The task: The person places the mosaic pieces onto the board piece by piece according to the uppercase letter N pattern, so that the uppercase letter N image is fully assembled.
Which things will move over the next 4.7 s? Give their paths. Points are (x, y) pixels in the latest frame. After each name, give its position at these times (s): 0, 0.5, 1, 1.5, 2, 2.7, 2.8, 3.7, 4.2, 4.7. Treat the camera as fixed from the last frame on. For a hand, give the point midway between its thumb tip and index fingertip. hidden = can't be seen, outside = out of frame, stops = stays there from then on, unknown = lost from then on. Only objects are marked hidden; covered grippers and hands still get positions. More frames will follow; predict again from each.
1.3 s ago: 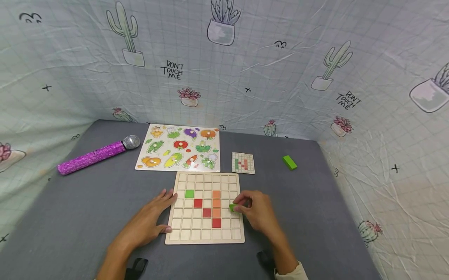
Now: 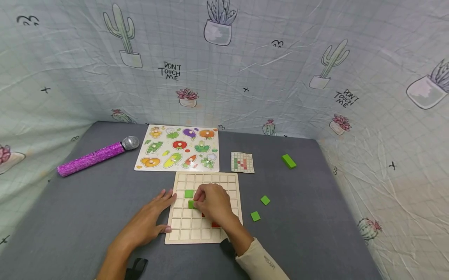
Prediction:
green square mosaic tile: (255, 216) (255, 216) (255, 216) (255, 216) (255, 216) (254, 215) (255, 215) (246, 216) (228, 215) (208, 214)
right hand: (193, 204) (189, 202) (190, 203) (206, 201) (231, 204) (253, 215) (253, 216) (244, 216) (227, 214) (208, 213)

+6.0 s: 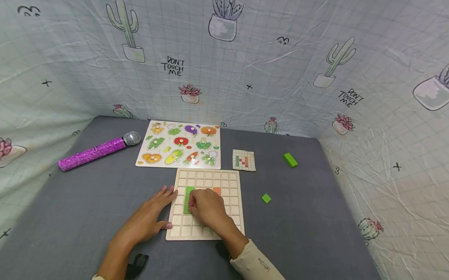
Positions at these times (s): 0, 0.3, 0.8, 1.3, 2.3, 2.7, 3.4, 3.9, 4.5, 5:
green square mosaic tile: (266, 198) (266, 198) (266, 198) (266, 198) (265, 198) (263, 200) (249, 205) (230, 212) (210, 218) (198, 219)
right hand: (189, 209) (189, 209) (204, 201) (233, 194) (266, 197) (260, 199) (247, 206) (231, 211) (210, 217) (198, 220)

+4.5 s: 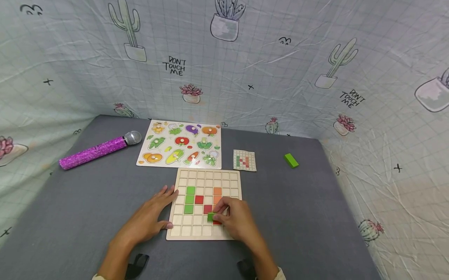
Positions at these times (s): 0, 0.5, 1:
green square mosaic tile: (211, 218) (199, 219) hidden
right hand: (211, 217) (199, 220) unknown

